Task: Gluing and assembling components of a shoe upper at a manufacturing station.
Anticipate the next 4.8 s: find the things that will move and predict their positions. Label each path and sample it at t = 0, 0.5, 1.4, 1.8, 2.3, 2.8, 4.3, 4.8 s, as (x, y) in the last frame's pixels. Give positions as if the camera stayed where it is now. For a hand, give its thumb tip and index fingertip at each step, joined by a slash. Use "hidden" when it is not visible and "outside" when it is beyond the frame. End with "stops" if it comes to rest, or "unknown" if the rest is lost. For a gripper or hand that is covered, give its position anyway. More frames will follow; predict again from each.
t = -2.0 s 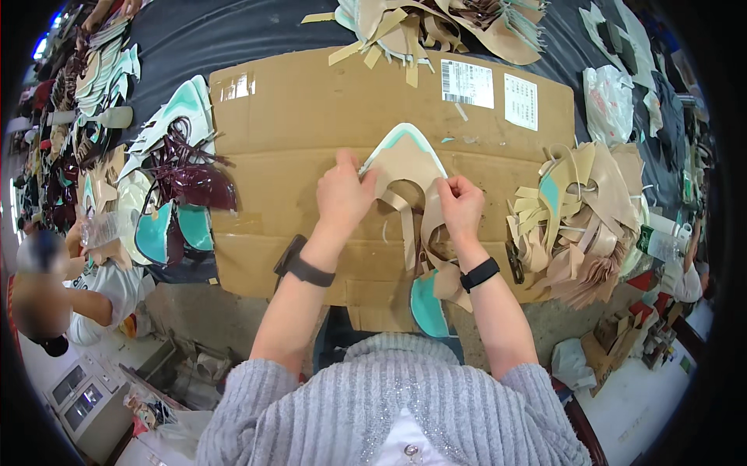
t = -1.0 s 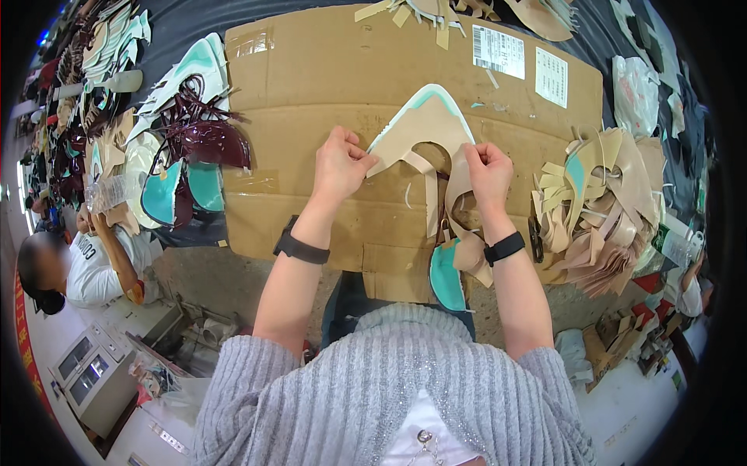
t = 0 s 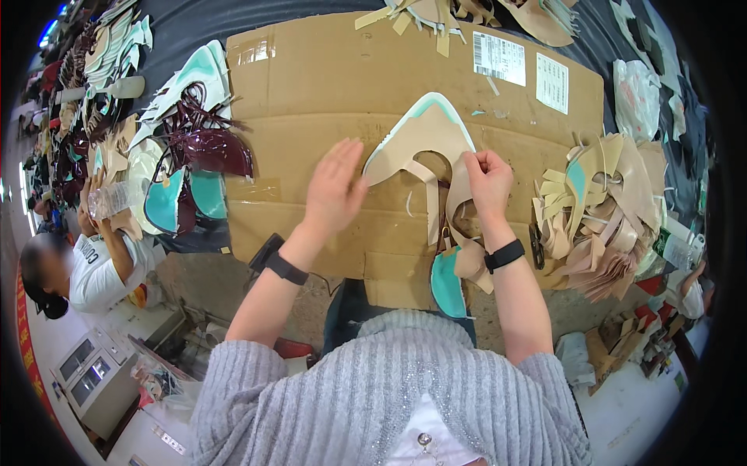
burgundy shoe upper with beige lining: (442, 140) (443, 142) (442, 142) (442, 142) (440, 142) (441, 143) (452, 175) (455, 179)
left hand: (366, 179)/(350, 151) (372, 195)/(364, 162) (375, 183)/(377, 170) (372, 180)/(378, 172) (344, 175)/(348, 163) (379, 202)/(385, 166) unknown

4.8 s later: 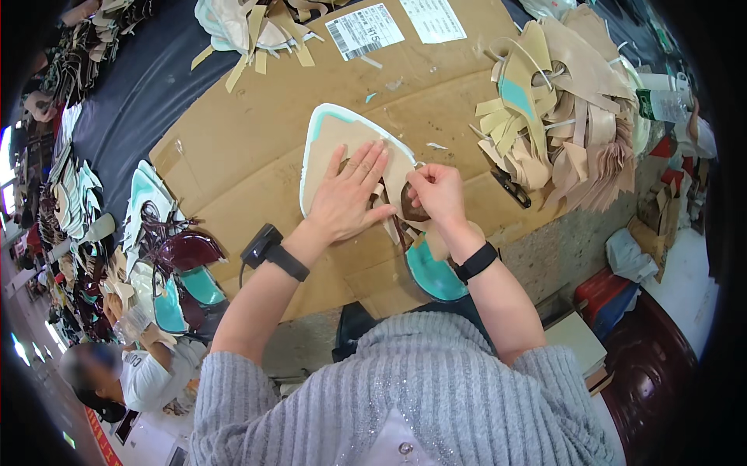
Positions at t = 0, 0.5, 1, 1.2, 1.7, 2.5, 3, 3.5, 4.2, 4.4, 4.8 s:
burgundy shoe upper with beige lining: (391, 168) (392, 163) (360, 146) (357, 144) (385, 157) (389, 164) (376, 160) (383, 158) (388, 163) (391, 164) (389, 169)
left hand: (394, 209)/(384, 152) (399, 195)/(384, 142) (371, 189)/(349, 144) (362, 167)/(342, 127) (413, 235)/(419, 213) (372, 219)/(401, 196) (363, 192)/(394, 176) (384, 203)/(392, 185) (374, 208)/(389, 197) (370, 212)/(392, 197) (371, 235)/(397, 217)
right hand: (411, 173)/(410, 184) (412, 171)/(412, 181) (373, 187)/(375, 152) (370, 179)/(371, 145) (493, 219)/(487, 203) (447, 239)/(445, 227) (419, 265)/(413, 260) (425, 260)/(422, 257) (428, 260)/(426, 255) (432, 264)/(420, 262) (434, 274)/(425, 273)

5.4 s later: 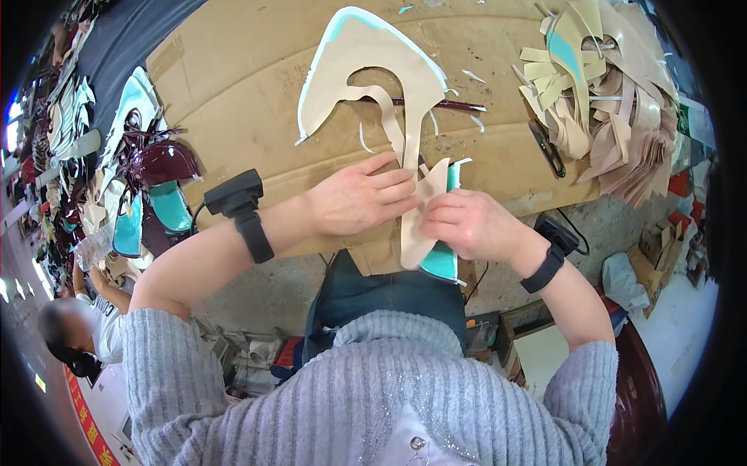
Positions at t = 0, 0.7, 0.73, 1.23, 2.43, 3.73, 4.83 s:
left hand: (388, 213)/(415, 199) (401, 224)/(428, 204) (401, 227)/(429, 205) (419, 193)/(421, 192) (427, 170)/(418, 166) (392, 171)/(400, 199) (407, 222)/(387, 243)
right hand: (442, 236)/(435, 230) (443, 195)/(460, 202) (438, 194)/(456, 201) (447, 191)/(444, 175) (424, 206)/(417, 200) (426, 188)/(423, 203) (453, 149)/(439, 173)

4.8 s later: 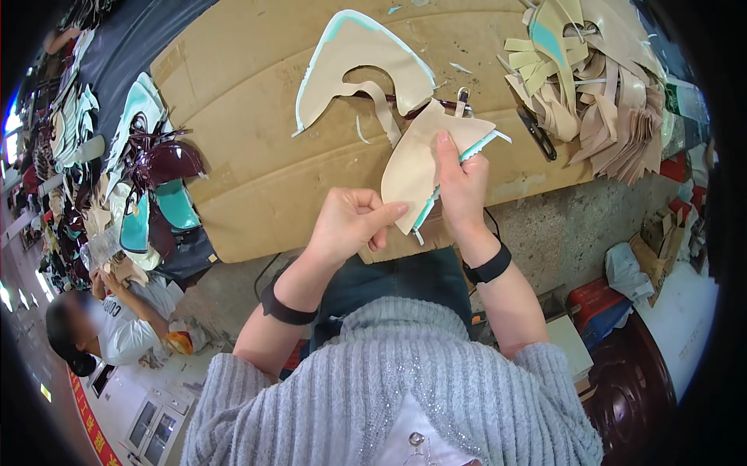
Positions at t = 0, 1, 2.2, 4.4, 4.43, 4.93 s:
left hand: (403, 205)/(385, 227) (407, 169)/(408, 169) (406, 208)/(388, 231) (377, 101)/(379, 81) (394, 114)/(396, 76) (403, 110)/(403, 63)
right hand: (443, 135)/(431, 159) (415, 166)/(407, 166) (438, 152)/(440, 137) (456, 201)/(458, 213) (455, 201)/(458, 214) (433, 214)/(451, 228)

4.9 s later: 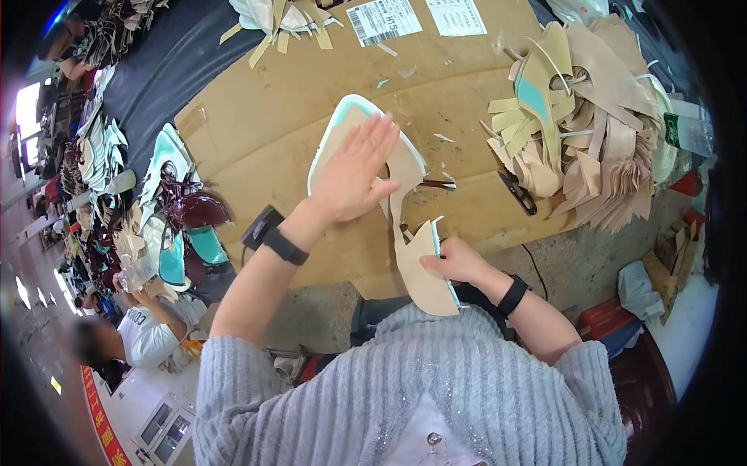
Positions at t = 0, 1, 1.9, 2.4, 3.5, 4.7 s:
burgundy shoe upper with beige lining: (403, 171) (401, 168) (369, 175) (405, 204) (415, 209) (412, 208)
left hand: (393, 179)/(394, 134) (399, 180)/(420, 163) (334, 154)/(329, 148) (396, 223)/(399, 212) (403, 226)/(414, 219) (391, 242)/(408, 224)
right hand: (423, 261)/(440, 272) (490, 208)/(493, 224) (513, 235)/(500, 210) (485, 242)/(495, 239) (473, 254)/(491, 252) (422, 256)/(421, 239)

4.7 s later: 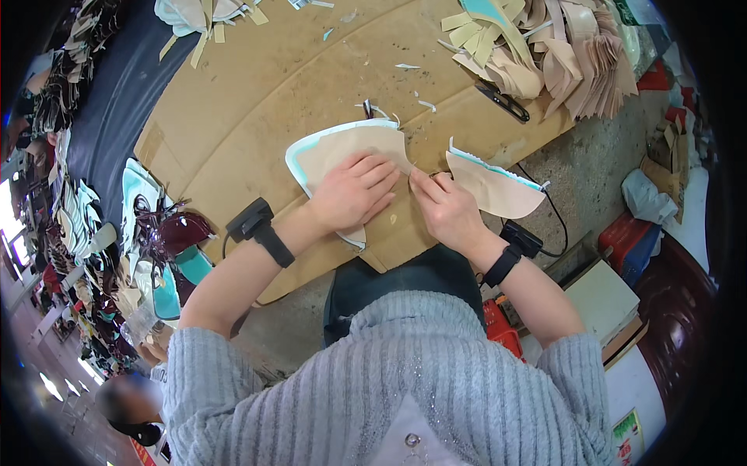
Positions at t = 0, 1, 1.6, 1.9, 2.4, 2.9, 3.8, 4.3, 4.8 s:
burgundy shoe upper with beige lining: (398, 155) (401, 160) (385, 151) (333, 131) (355, 159) (361, 167) (365, 167) (366, 172) (366, 175)
left hand: (389, 199)/(400, 172) (401, 213)/(407, 179) (332, 150)/(332, 135) (286, 173)/(299, 143) (385, 197)/(392, 168) (393, 206)/(393, 181) (389, 210)/(387, 185) (287, 139)/(279, 125) (325, 165)/(326, 147)
right hand: (426, 203)/(419, 185) (438, 228)/(432, 201) (509, 170)/(504, 159) (497, 119)/(477, 93) (434, 187)/(416, 161) (434, 195)/(417, 170) (445, 202)/(432, 178) (502, 145)/(505, 127) (473, 185)/(464, 140)

